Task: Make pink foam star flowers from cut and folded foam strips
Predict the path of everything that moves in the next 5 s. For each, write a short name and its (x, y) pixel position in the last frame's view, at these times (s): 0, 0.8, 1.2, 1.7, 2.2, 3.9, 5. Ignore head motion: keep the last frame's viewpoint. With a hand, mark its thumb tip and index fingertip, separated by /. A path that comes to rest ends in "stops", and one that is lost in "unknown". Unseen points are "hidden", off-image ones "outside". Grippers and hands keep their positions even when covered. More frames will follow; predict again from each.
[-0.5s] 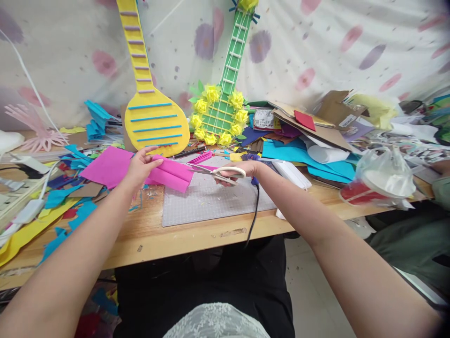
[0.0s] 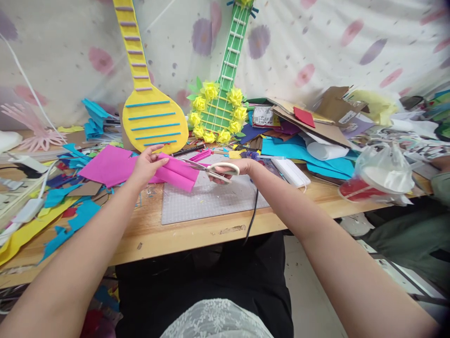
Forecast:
white-handled scissors: (212, 170) (208, 170) (207, 169) (209, 169) (209, 167) (217, 149) (212, 149)
folded pink foam sheet: (176, 174) (185, 175) (185, 176) (185, 176) (186, 176) (163, 168) (155, 165)
left hand: (170, 160)/(164, 146) (181, 164)/(176, 154) (181, 166)/(175, 154) (182, 166)/(176, 154) (183, 168)/(178, 155) (158, 160)/(151, 156) (141, 157)/(139, 158)
right hand: (214, 170)/(213, 183) (206, 166)/(208, 181) (207, 164)/(212, 181) (207, 164)/(211, 176) (207, 163)/(214, 179) (208, 151)/(218, 157) (214, 156)/(218, 150)

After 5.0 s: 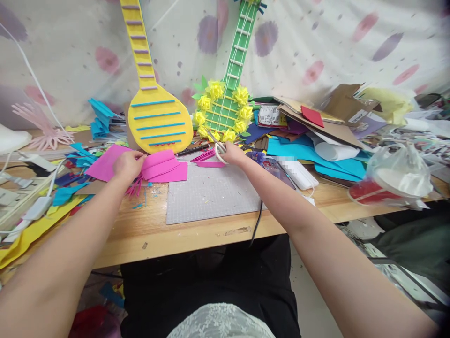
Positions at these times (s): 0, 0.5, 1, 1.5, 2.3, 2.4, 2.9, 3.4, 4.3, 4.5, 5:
folded pink foam sheet: (160, 164) (164, 164) (165, 162) (171, 169) (169, 165) (167, 163) (163, 165) (163, 165) (169, 162) (161, 166) (161, 166)
small pink foam rectangle: (173, 174) (173, 174) (173, 174) (181, 171) (216, 153) (220, 148) (221, 147) (213, 157) (208, 176) (208, 172) (209, 171)
narrow pink foam strip: (210, 165) (210, 165) (210, 165) (210, 165) (210, 165) (210, 165) (217, 167) (198, 158) (205, 157) stops
left hand: (146, 156)/(144, 157) (161, 166)/(159, 158) (161, 164)/(162, 157) (168, 169)/(168, 162) (174, 173)/(173, 172) (172, 170)/(170, 170) (203, 165)/(207, 157) (193, 153)/(194, 146) (161, 172)/(163, 161) (178, 175)/(186, 163) (199, 177)/(198, 168)
right hand: (218, 156)/(223, 149) (224, 147)/(223, 145) (208, 151)/(206, 148) (181, 158)/(183, 158) (231, 154)/(236, 148) (233, 154)/(238, 148) (231, 157)/(236, 151) (227, 164)/(228, 159) (226, 171)/(221, 166) (227, 173)/(221, 165) (222, 172)/(223, 171)

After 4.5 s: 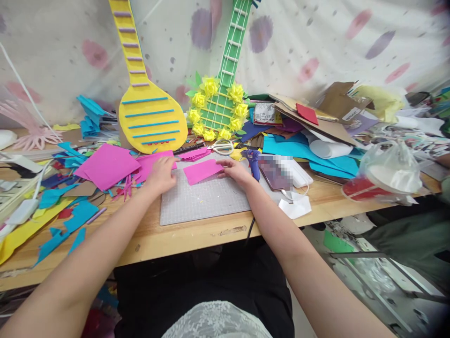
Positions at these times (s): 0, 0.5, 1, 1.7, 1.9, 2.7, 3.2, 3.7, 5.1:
left hand: (172, 175)/(180, 162) (193, 177)/(192, 167) (188, 171)/(184, 160) (186, 168)/(177, 158) (187, 171)/(178, 159) (190, 170)/(193, 170) (189, 170)/(192, 170) (193, 172)/(192, 170) (195, 175)/(191, 170)
right hand: (223, 172)/(216, 164) (217, 172)/(218, 171) (215, 166)/(218, 160) (212, 165)/(216, 159) (212, 165)/(216, 160) (212, 165)/(216, 160) (213, 166)/(216, 161) (211, 165)/(215, 161) (204, 169)/(203, 158)

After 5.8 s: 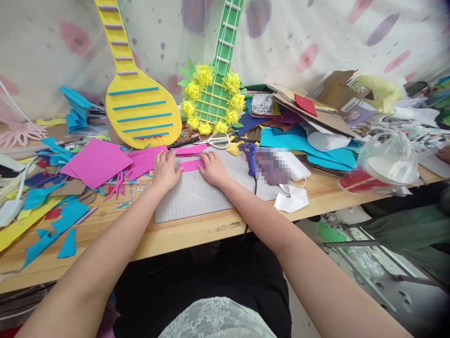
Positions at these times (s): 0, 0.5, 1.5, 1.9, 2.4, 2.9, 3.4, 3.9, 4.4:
small pink foam rectangle: (191, 165) (191, 166) (194, 168) (197, 169) (205, 159) (194, 162) stops
left hand: (181, 167)/(176, 152) (184, 165)/(181, 166) (189, 167)/(183, 157) (192, 172)/(185, 156) (193, 157)/(185, 151) (187, 165)/(178, 147) (184, 176)/(185, 169) (184, 177)/(185, 175) (184, 178)/(185, 175)
right hand: (199, 165)/(198, 155) (200, 164)/(199, 155) (203, 163)/(197, 167) (203, 165)/(198, 167) (211, 158)/(201, 156) (204, 167)/(198, 167) (198, 176)/(195, 175) (193, 174)/(193, 174) (194, 172)/(193, 166)

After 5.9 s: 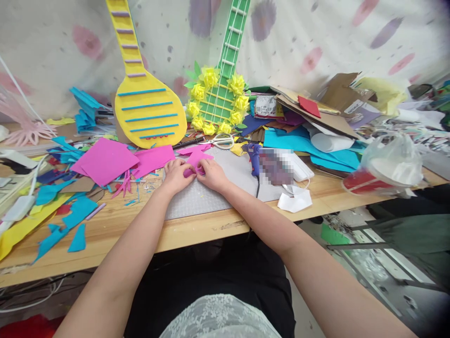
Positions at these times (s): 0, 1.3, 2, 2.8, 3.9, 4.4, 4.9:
small pink foam rectangle: (197, 162) (194, 165) (202, 168) (189, 156) stops
left hand: (195, 175)/(194, 172) (183, 174)/(183, 167) (184, 174)/(196, 165) (192, 167)/(195, 167) (195, 165)/(195, 160) (193, 167)/(194, 161) (193, 167)/(195, 165)
right hand: (198, 173)/(197, 169) (204, 171)/(202, 165) (215, 169)/(208, 162) (220, 165)/(213, 156) (203, 169)/(202, 163) stops

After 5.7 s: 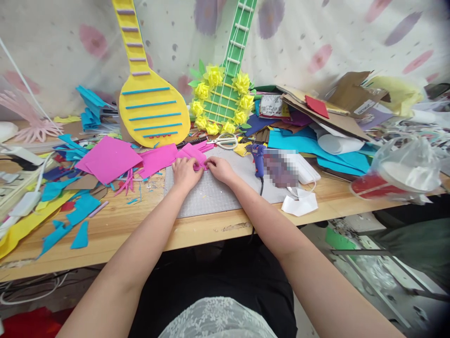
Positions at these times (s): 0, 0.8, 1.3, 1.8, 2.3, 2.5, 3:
left hand: (202, 168)/(197, 167) (197, 168)/(198, 167) (190, 171)/(198, 166) (197, 168)/(197, 166) (190, 170)/(198, 166) stops

